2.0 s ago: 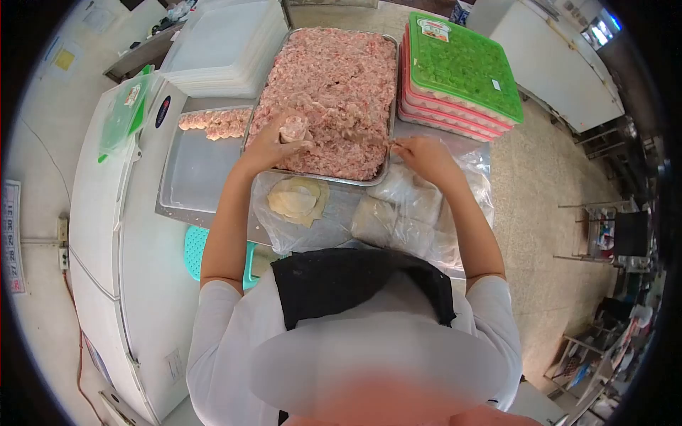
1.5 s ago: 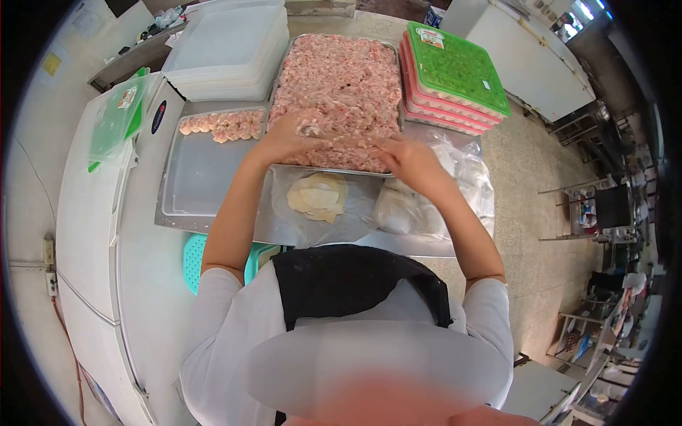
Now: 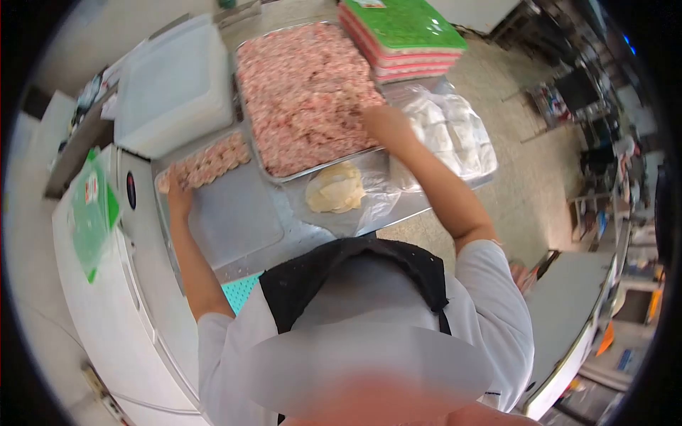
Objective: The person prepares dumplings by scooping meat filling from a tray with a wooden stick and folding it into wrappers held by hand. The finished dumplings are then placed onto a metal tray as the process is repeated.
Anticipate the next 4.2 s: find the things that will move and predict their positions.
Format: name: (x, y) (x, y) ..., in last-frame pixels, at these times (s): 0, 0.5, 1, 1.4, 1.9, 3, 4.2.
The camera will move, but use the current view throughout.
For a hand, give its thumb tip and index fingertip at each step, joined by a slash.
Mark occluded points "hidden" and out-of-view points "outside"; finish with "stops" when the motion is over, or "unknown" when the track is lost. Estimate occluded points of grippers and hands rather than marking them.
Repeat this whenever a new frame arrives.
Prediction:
wooden stick: (357, 111) (380, 124) (380, 124) (380, 124) (380, 124) (380, 124) (371, 106)
plastic bag of wrapper packs: (445, 138) (429, 147) (471, 151) (485, 100) (450, 126) stops
left hand: (188, 185)/(176, 162) (284, 158)/(280, 152) (394, 124)/(395, 116) (378, 124)/(381, 111) (357, 122)/(360, 113) (321, 199)/(316, 191) (359, 175)/(364, 167)
right hand: (370, 123)/(372, 123) (421, 93)/(425, 89) (469, 103)/(473, 104) (486, 97)/(494, 105) (453, 167)/(462, 166) (363, 199)/(367, 193) (390, 107)/(389, 105)

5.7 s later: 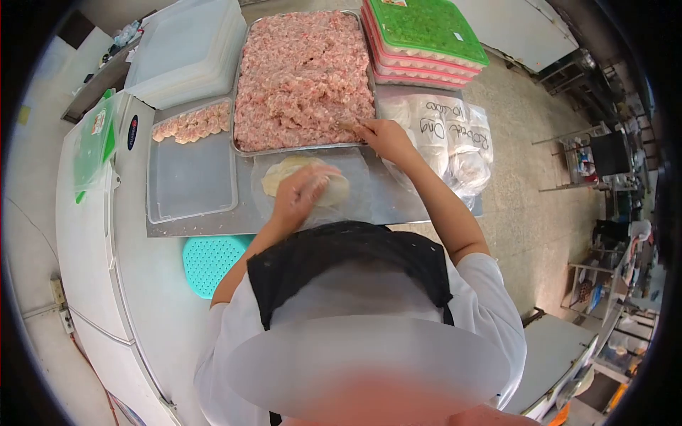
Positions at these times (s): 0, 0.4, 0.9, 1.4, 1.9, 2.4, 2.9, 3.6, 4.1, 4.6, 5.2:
wooden stick: (350, 126) (355, 87) (342, 86) (337, 64) (352, 66) (327, 93) (347, 79) (343, 86) (311, 99) (255, 128) (214, 175)
meat dumpling in round wrapper: (323, 183) (315, 95) (292, 86) (292, 68) (286, 88) (303, 95) (288, 96) (292, 97) (279, 106) (194, 126) (172, 140)
left hand: (326, 184)/(335, 176) (287, 76)/(305, 69) (256, 74)/(282, 63) (309, 71)/(290, 44) (304, 94)/(296, 64) (320, 100)/(323, 82) (302, 104)/(283, 76) (313, 104)/(296, 85) (296, 120)/(285, 94) (202, 141)/(195, 110) (170, 146)/(158, 132)
right hand: (359, 129)/(368, 135) (367, 94)/(363, 109) (376, 92)/(373, 85) (375, 78)/(371, 88) (384, 71)/(378, 66) (363, 97)/(355, 92) (381, 84)/(379, 78) (373, 94)/(372, 85) (357, 113)/(352, 100) (271, 132)/(271, 115) (224, 198)/(239, 179)

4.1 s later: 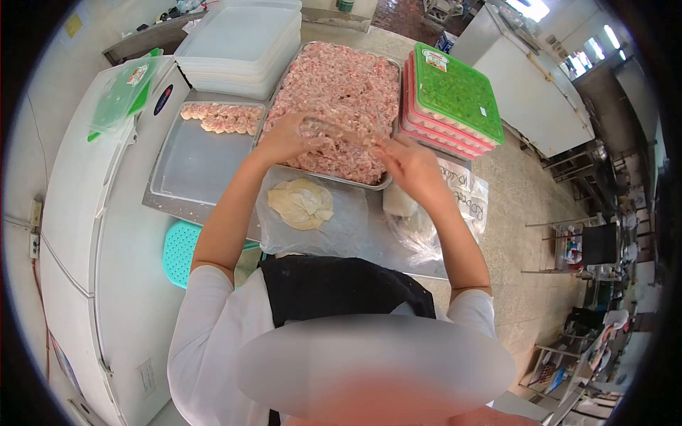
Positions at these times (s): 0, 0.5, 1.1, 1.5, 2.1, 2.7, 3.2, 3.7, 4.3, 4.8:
wooden stick: (343, 133) (288, 142) (230, 171) (226, 172) (352, 131) (356, 139) (360, 140) (371, 132) (366, 163) (368, 158)
meat dumpling in round wrapper: (311, 130) (231, 118) (199, 123) stops
meat dumpling in round wrapper: hidden hidden hidden hidden hidden hidden (325, 187) (303, 178) (291, 180) (280, 172)
left hand: (324, 147)/(321, 121) (235, 135)/(237, 104) (195, 128)/(189, 110) (195, 128)/(190, 102) (311, 204)/(318, 184) (310, 200)/(312, 195) (314, 181)/(315, 180) (296, 176)/(297, 170) (286, 167)/(298, 167) (277, 161)/(289, 157)
right hand: (378, 158)/(377, 145) (301, 150)/(305, 135) (231, 195)/(250, 183) (233, 194)/(248, 179) (366, 158)/(368, 153) (374, 165)/(371, 170) (377, 163)/(374, 167) (388, 141)/(394, 140) (368, 167)/(366, 175) (372, 162)/(365, 171)

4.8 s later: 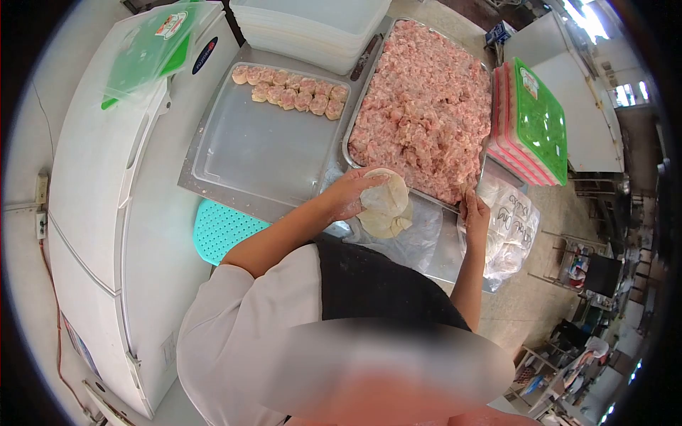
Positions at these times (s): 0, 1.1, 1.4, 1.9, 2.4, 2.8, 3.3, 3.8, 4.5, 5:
wooden stick: (465, 183) (475, 181) (478, 184) (492, 191) (470, 169) (483, 193) (460, 199) (416, 169) (481, 193) (469, 182)
meat dumpling in round wrapper: (386, 191) (446, 149) (441, 149) (462, 166) (444, 150) (450, 170) (420, 163) (243, 107) (248, 91) (249, 93)
left hand: (385, 178)/(396, 174) (425, 122)/(449, 124) (438, 126)/(448, 124) (478, 193)/(486, 168) (461, 173)/(450, 134) (460, 194)/(460, 158) (435, 191)/(431, 144) (249, 118)/(240, 99) (261, 104)/(257, 75) (385, 220)/(392, 208)
right hand: (469, 190)/(458, 195) (481, 208)/(482, 198) (497, 208)/(496, 198) (509, 211)/(498, 198) (488, 185)/(486, 176) (505, 213)/(501, 198) (487, 227)/(486, 208) (427, 207)/(427, 194) (490, 206)/(494, 211) (480, 198)/(481, 202)

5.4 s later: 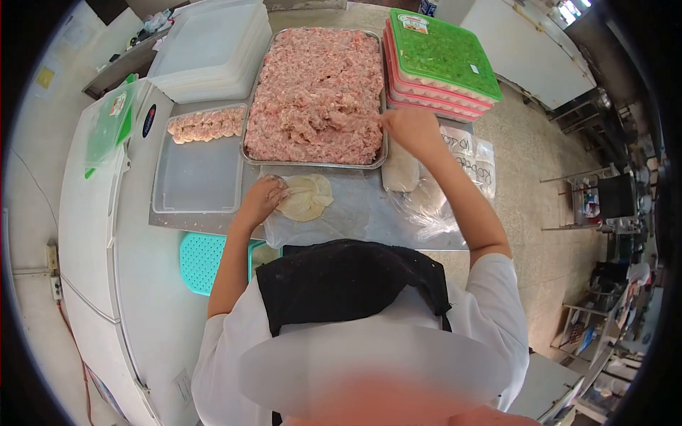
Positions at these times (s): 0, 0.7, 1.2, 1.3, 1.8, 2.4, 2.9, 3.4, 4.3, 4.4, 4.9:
wooden stick: (370, 118) (360, 129) (363, 132) (363, 142) (357, 144) (314, 146) (344, 156) (367, 138) (373, 123) (375, 117) (305, 93)
torn round wrapper: hidden hidden hidden hidden (307, 173) (316, 168) (331, 180) (357, 183) stops
meat dumpling in round wrapper: hidden hidden hidden hidden hidden hidden hidden hidden hidden (316, 185) (298, 107)
left hand: (287, 195)/(284, 188) (281, 181)/(284, 170) (292, 205)/(296, 188) (294, 203)/(297, 187) (286, 169)/(291, 171) (291, 162)/(298, 151) (300, 187)/(299, 184) (323, 209)/(328, 191) (320, 201)/(320, 188) (315, 195)/(314, 181) (280, 96)/(292, 91)
right hand: (386, 125)/(391, 128) (372, 134)/(378, 137) (378, 137)/(384, 140) (378, 149)/(383, 152) (365, 154)/(365, 164) (303, 163)/(313, 170) (334, 173)/(338, 175) (373, 146)/(371, 145) (379, 128)/(374, 132) (386, 123)/(380, 128) (336, 118)/(335, 112)

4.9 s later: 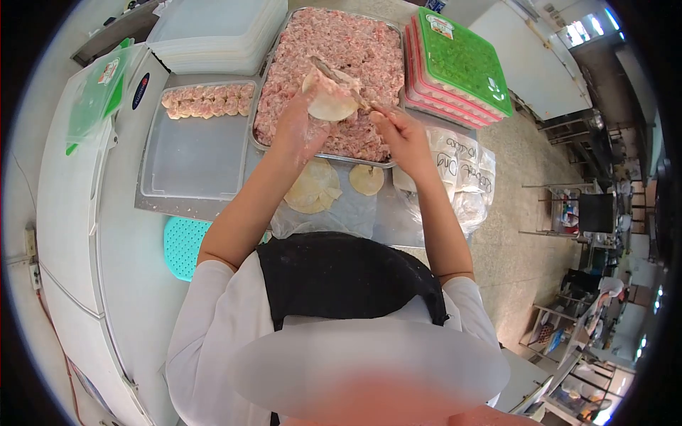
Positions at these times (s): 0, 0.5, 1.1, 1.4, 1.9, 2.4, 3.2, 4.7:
wooden stick: (343, 84) (336, 112) (374, 120) (383, 121) (382, 122) (391, 105) (356, 133) (298, 175)
meat dumpling in round wrapper: (330, 97) (307, 93) (288, 90) (315, 112) (359, 115) (334, 97) (314, 122) (160, 112)
left hand: (314, 82)/(325, 78) (262, 71)/(303, 69) (295, 101)/(286, 83) (325, 121)/(310, 79) (367, 129)/(364, 100) (344, 108)/(332, 83) (333, 144)/(331, 106) (157, 119)/(154, 105)
right hand: (375, 117)/(370, 109) (375, 141)/(372, 128) (396, 131)/(400, 131) (416, 131)/(412, 134) (414, 138)/(407, 127) (418, 115)/(416, 106) (392, 157)/(386, 140) (302, 210)/(306, 201)

